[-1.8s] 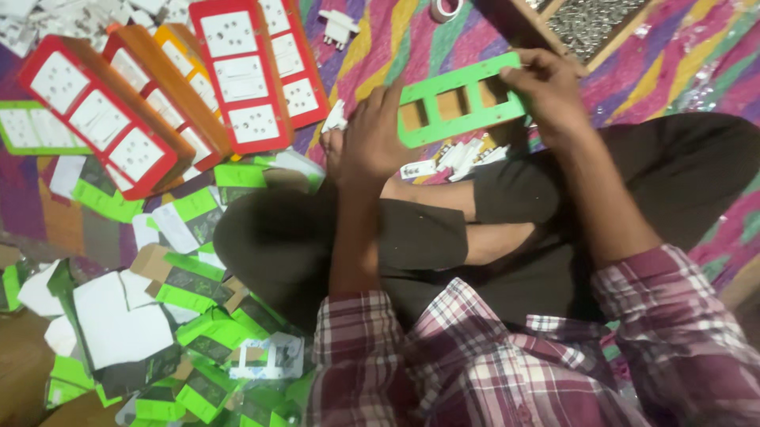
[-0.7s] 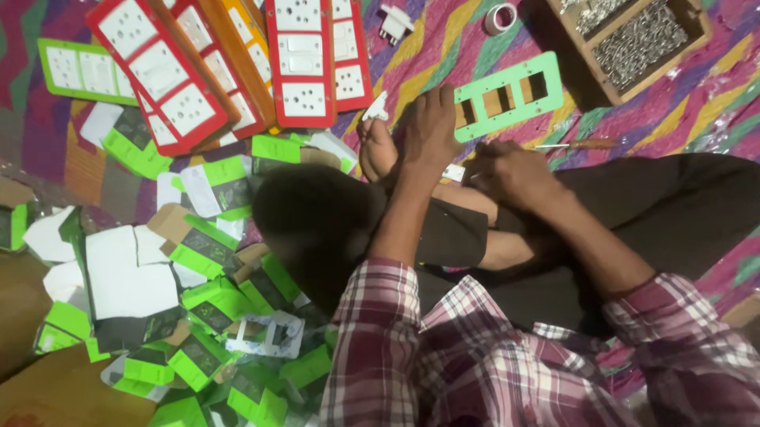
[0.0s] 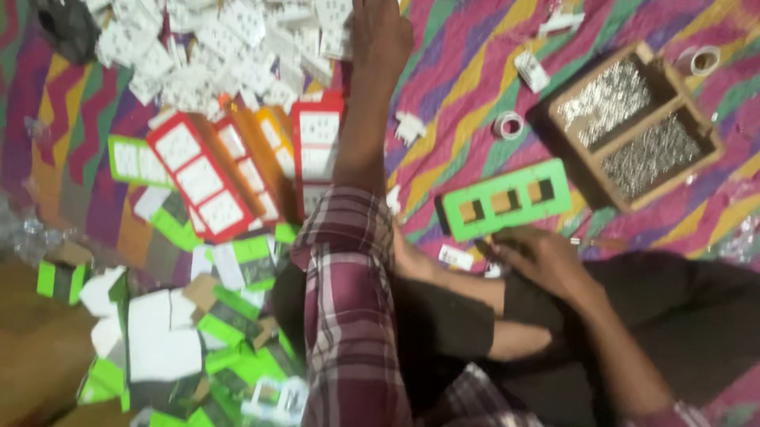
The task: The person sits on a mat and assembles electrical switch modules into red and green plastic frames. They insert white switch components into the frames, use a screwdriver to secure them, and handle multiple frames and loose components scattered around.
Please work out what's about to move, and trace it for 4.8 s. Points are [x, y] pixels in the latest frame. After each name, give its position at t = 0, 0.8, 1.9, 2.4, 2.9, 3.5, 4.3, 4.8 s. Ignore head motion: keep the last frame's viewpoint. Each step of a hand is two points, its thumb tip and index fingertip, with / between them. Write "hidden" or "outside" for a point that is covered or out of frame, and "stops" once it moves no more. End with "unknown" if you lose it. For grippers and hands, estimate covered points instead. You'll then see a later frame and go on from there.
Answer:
white five-pin socket: hidden hidden hidden [442, 49] [479, 145] [468, 204] stops
left hand: [414, 18]/outside outside [438, 80]/[439, 70] [456, 54]/[440, 27] [494, 167]/[479, 145] [473, 229]/[458, 178] [481, 232]/[465, 189] [479, 229]/[456, 181]
right hand: [498, 253]/[497, 238] [495, 249]/[498, 244] [496, 235]/[497, 227] [489, 233]/[490, 225] [520, 214]/[508, 191] [500, 188]/[505, 175] [621, 149]/[628, 147] [490, 218]/[496, 210]

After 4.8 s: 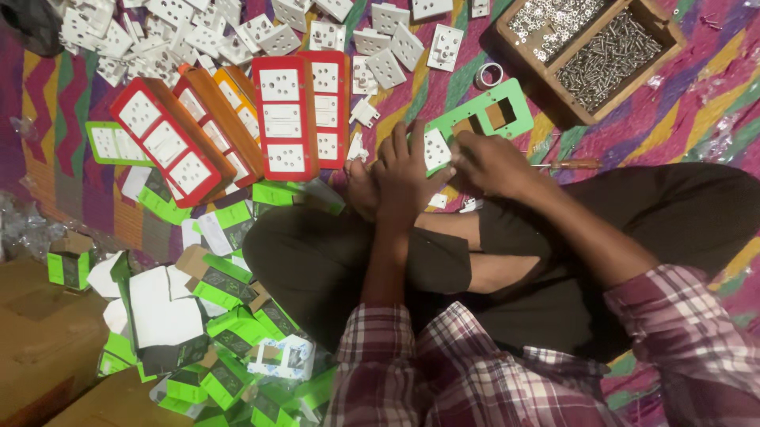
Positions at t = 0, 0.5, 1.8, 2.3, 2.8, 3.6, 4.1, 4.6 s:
green three-slot faceplate: [473, 125] [488, 125] [499, 160] [501, 175] [500, 178] stops
white five-pin socket: [435, 149] [445, 157] [473, 165] [473, 178] [473, 181] stops
small metal screw: hidden hidden [491, 168] [491, 156] [488, 167] [484, 168] [477, 174] [476, 177]
left hand: [450, 169]/[420, 121] [462, 165]/[445, 130] [468, 171]/[454, 142] [483, 174]/[464, 146] [477, 180]/[463, 162] [466, 177]/[461, 162] stops
right hand: [459, 155]/[464, 146] [464, 158]/[472, 156] [500, 168]/[504, 164] [492, 153]/[501, 150] [490, 171]/[491, 168] [485, 171]/[489, 169] [480, 178]/[483, 171] [478, 183]/[481, 173]

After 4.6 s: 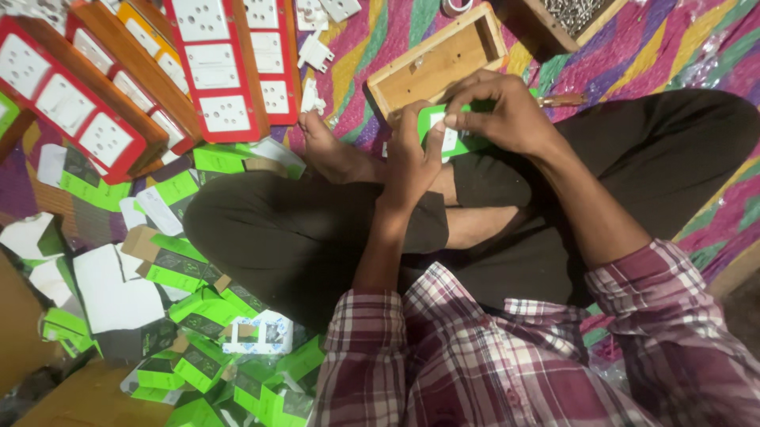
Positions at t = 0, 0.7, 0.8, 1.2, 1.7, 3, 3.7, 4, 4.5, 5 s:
green three-slot faceplate: [468, 123] [435, 113] [445, 119] [495, 168] [520, 158] [425, 171] [439, 166] [450, 169] [444, 169] [448, 175]
white five-pin socket: [443, 132] [410, 109] [414, 112] [467, 138] [481, 130] [438, 135] stops
left hand: [438, 126]/[427, 106] [418, 112]/[396, 91] [422, 116]/[404, 93] [470, 140]/[452, 112] [479, 129]/[475, 105] [423, 116]/[452, 111] [428, 114]/[446, 104] [435, 116]/[450, 105] [437, 119]/[448, 109] [426, 115]/[444, 107]
right hand: [449, 127]/[451, 116] [438, 113]/[434, 105] [444, 116]/[436, 105] [517, 19]/[516, 11] outside [456, 122]/[453, 115] [450, 112]/[447, 103] [453, 108]/[452, 110] [451, 113]/[447, 107] [455, 117]/[451, 108]

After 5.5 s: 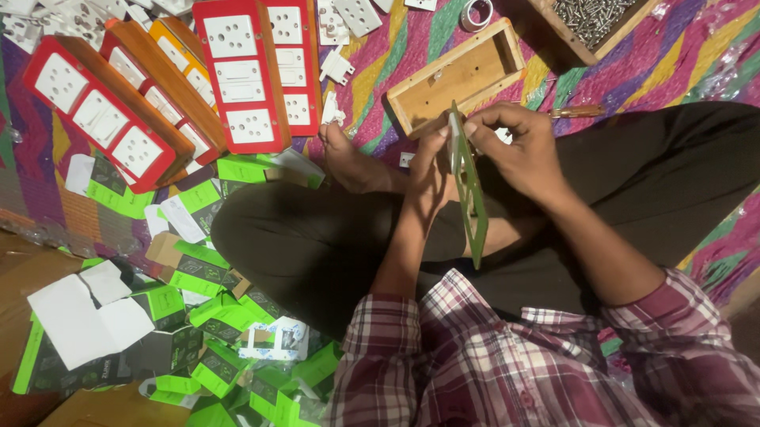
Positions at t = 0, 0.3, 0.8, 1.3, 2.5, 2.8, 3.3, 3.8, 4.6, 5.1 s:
green three-slot faceplate: [468, 186] [468, 188] [471, 190] [477, 191] [482, 203] [474, 198] [520, 157] [472, 81] [434, 67] [429, 72]
white five-pin socket: [456, 145] [456, 146] [458, 148] [460, 148] [467, 157] [465, 152] [470, 137] [470, 139] [452, 113] [448, 118]
left hand: [451, 127]/[461, 129] [447, 128]/[465, 128] [446, 131]/[464, 124] [453, 136]/[472, 118] [458, 138]/[480, 123] [460, 135]/[485, 123] [454, 125]/[459, 107] [484, 138]/[467, 103] [462, 108]/[456, 98] [459, 114]/[448, 97]
right hand: [472, 129]/[469, 126] [474, 131]/[469, 125] [476, 129]/[470, 130] [476, 116]/[470, 130] [484, 129]/[478, 120] [480, 129]/[477, 123] [507, 97]/[478, 99] [501, 112]/[493, 106] outside [503, 101]/[502, 89]

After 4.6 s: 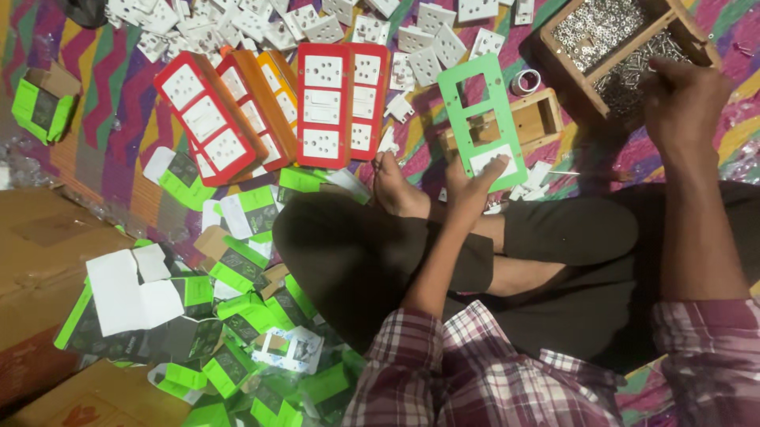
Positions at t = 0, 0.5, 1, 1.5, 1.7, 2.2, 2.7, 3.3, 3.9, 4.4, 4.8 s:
green three-slot faceplate: [482, 122] [477, 126] [483, 125] [483, 121] [489, 120] [498, 123] [501, 112] [487, 121] [488, 122] [499, 126] [503, 129]
white five-pin socket: [493, 164] [489, 167] [492, 169] [494, 168] [496, 169] [502, 169] [504, 161] [492, 167] [493, 168] [496, 177] [498, 180]
small metal screw: hidden [528, 154] [511, 165] [509, 164] hidden hidden hidden hidden hidden hidden hidden
left hand: [503, 161]/[498, 151] [499, 164]/[491, 149] [505, 167]/[498, 152] [505, 166]/[497, 151] [507, 167]/[496, 149] [514, 171]/[495, 132] [502, 164]/[499, 127] [491, 173]/[488, 137] [493, 172]/[489, 133] [494, 181]/[506, 140] [498, 184]/[507, 144]
right hand: [651, 78]/[653, 63] [541, 159]/[541, 149] [526, 174]/[522, 162] [518, 169]/[521, 157] [520, 169]/[520, 151] [561, 154]/[561, 141] [580, 51]/[578, 36] [519, 154]/[525, 142] [516, 161]/[524, 151] [517, 181]/[524, 158] [519, 185]/[524, 164]

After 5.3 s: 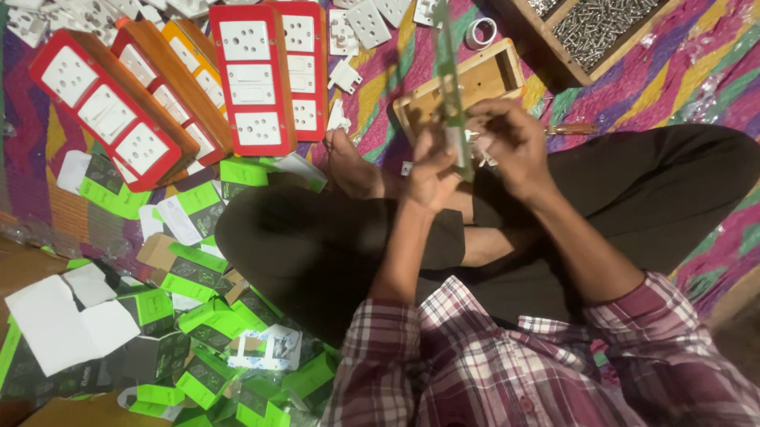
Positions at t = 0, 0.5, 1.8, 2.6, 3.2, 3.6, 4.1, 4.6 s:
green three-slot faceplate: [451, 90] [444, 86] [468, 140] [488, 102] [483, 102] [484, 109] [484, 119] [479, 116]
white rocker switch: hidden hidden [517, 137] [490, 110] [474, 115] [475, 120] [472, 127] [471, 129]
left hand: [458, 155]/[462, 110] [462, 146]/[452, 101] [455, 166]/[473, 105] [475, 157]/[456, 88] [470, 154]/[454, 95] [487, 146]/[460, 98] [478, 143]/[465, 115] [477, 144]/[461, 118]
right hand: [475, 136]/[476, 112] [476, 127]/[475, 112] [507, 138]/[514, 100] [496, 119]/[504, 119] [494, 116]/[501, 109] [585, 29]/[583, 16] [549, 70]/[545, 73] [481, 121]/[484, 124]

